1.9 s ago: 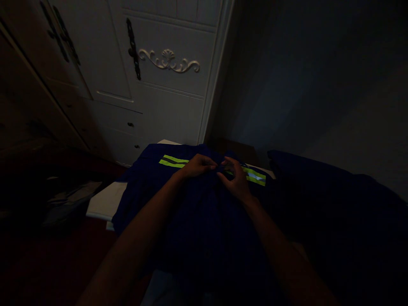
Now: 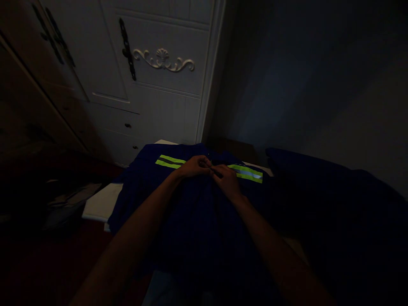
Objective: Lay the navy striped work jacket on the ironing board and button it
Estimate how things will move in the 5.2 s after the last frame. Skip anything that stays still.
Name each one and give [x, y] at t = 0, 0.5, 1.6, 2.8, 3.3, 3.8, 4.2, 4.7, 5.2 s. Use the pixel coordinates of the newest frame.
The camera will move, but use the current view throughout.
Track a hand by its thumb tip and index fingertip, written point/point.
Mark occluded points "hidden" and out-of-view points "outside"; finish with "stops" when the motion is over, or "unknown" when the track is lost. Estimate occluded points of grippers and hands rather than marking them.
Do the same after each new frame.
left hand: [211, 172]/[209, 166] [209, 173]/[209, 164] [210, 176]/[210, 168] [211, 179]/[215, 168] [209, 173]/[211, 163] [211, 165]/[210, 164] [213, 163]/[208, 159] [212, 162]/[208, 160] [202, 158]/[209, 156]
right hand: [209, 172]/[207, 169] [213, 171]/[210, 169] [212, 171]/[210, 173] [215, 169]/[212, 171] [211, 169]/[209, 171] [210, 170]/[208, 171] [211, 170]/[208, 172] [211, 170]/[210, 169] [218, 167]/[215, 164]

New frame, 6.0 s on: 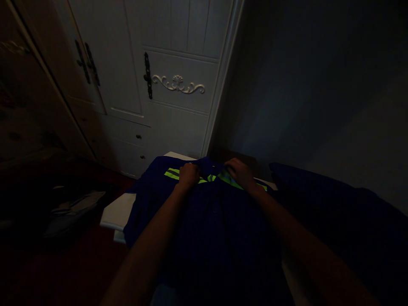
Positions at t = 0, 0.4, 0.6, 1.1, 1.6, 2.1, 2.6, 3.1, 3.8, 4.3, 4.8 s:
navy work jacket with reflective stripes: [209, 227] [208, 226] [208, 226] [208, 225] [206, 223] [206, 223] [206, 224] [205, 221] [202, 220] stops
left hand: [198, 169]/[198, 171] [192, 158]/[193, 160] [191, 159]/[192, 156] [198, 166]/[198, 166] [198, 168]/[195, 167] [203, 170]/[195, 165] [183, 164]/[179, 163] [167, 159]/[167, 159] [187, 156]/[187, 156] [199, 154]/[194, 155] [197, 149]/[193, 155]
right hand: [227, 169]/[222, 168] [238, 176]/[235, 174] [238, 170]/[237, 166] [226, 180]/[227, 183] [224, 167]/[229, 169] [228, 167]/[229, 170] [231, 167]/[233, 167] [200, 161]/[195, 160] [189, 171]/[185, 165] [225, 160]/[223, 161] [229, 159]/[226, 160]

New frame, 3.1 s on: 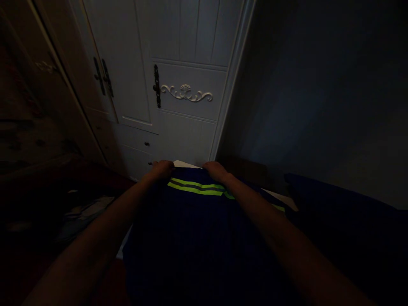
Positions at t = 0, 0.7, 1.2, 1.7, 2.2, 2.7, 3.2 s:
left hand: [174, 167]/[173, 168] [194, 165]/[194, 165] [206, 163]/[202, 163] [205, 158]/[200, 164] [203, 163]/[198, 169] [208, 169]/[205, 169] [211, 172]/[214, 166]
right hand: [207, 170]/[202, 169] [196, 181]/[192, 175] [234, 170]/[232, 171] [238, 169]/[235, 170] [243, 167]/[241, 174] [236, 179]/[239, 173] [251, 175]/[243, 170]

